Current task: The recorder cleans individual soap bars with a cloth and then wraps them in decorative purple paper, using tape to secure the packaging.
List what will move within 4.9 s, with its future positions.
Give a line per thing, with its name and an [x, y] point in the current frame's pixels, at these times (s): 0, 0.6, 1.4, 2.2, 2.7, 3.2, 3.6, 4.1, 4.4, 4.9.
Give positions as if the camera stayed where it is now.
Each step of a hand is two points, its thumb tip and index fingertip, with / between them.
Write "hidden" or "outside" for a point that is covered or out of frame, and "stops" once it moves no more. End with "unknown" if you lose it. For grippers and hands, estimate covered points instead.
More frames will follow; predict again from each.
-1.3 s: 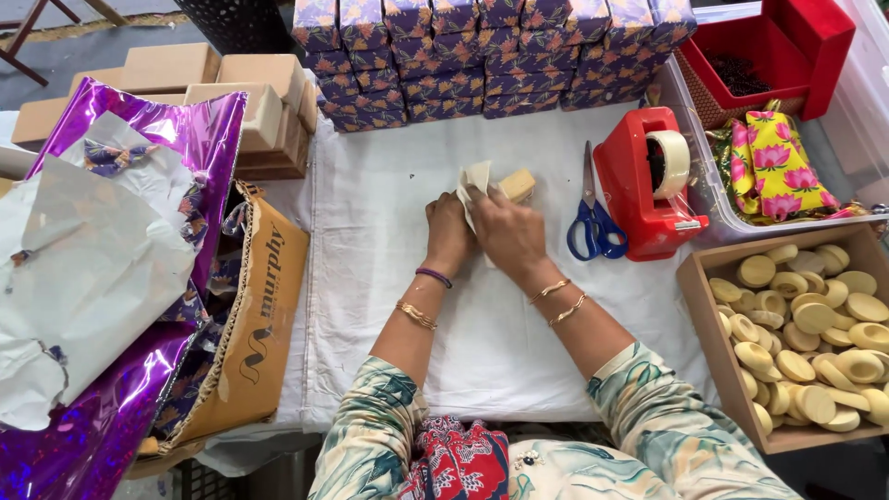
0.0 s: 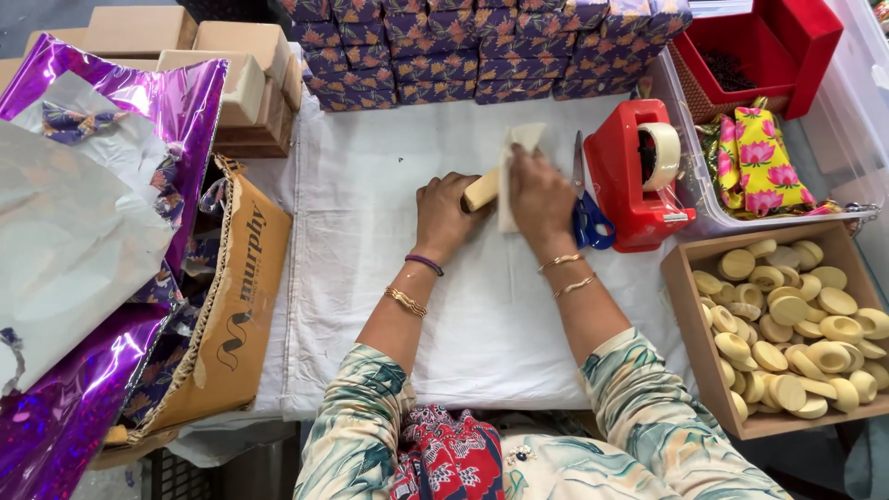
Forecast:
cream soap bar: [486, 189] [487, 186] [488, 181] [497, 173] [495, 176] [492, 172] [458, 182] [472, 176] [499, 187] [515, 200]
white wiping cloth: [517, 169] [486, 188] [536, 179] [518, 177] [517, 177] [521, 173] [522, 212] [509, 182] [501, 169] [493, 174]
left hand: [486, 207]/[480, 182] [482, 219]/[467, 188] [490, 209]/[468, 183] [484, 174]/[480, 168] [461, 167]/[473, 150] [492, 190]/[485, 149] [463, 183]/[445, 161] [492, 188]/[461, 169] [525, 197]/[492, 158] [534, 212]/[516, 175]
right hand: [511, 157]/[513, 151] [486, 184]/[475, 164] [538, 162]/[533, 148] [497, 194]/[505, 158] [493, 194]/[503, 158] [500, 182]/[506, 154] [506, 176]/[515, 173] [517, 162]/[506, 153] [521, 175]/[506, 161] [523, 169]/[500, 172]

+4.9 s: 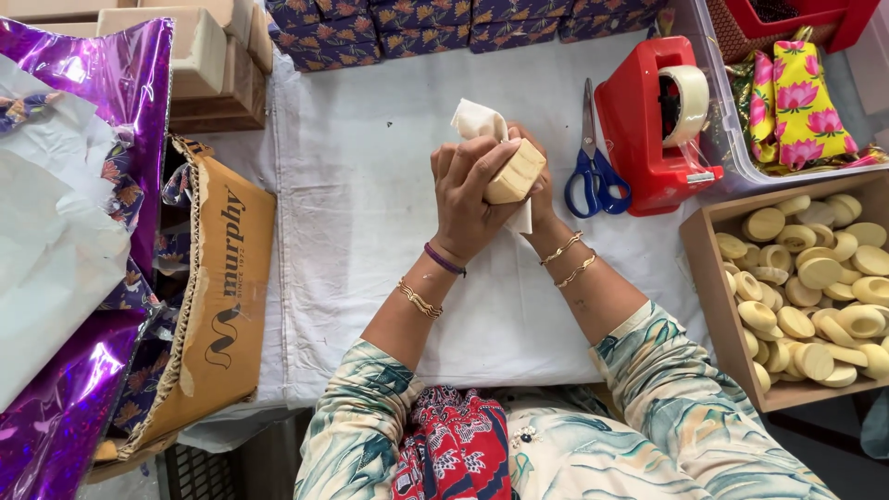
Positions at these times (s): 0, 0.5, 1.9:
cream soap bar: [514, 172] [510, 142] [495, 161]
white wiping cloth: [489, 139] [528, 136] [524, 142]
left hand: [536, 184]/[515, 143] [505, 172]/[514, 119] [483, 144]/[493, 108]
right hand: [523, 133]/[497, 137] [552, 112]/[532, 113] [519, 128]/[530, 127]

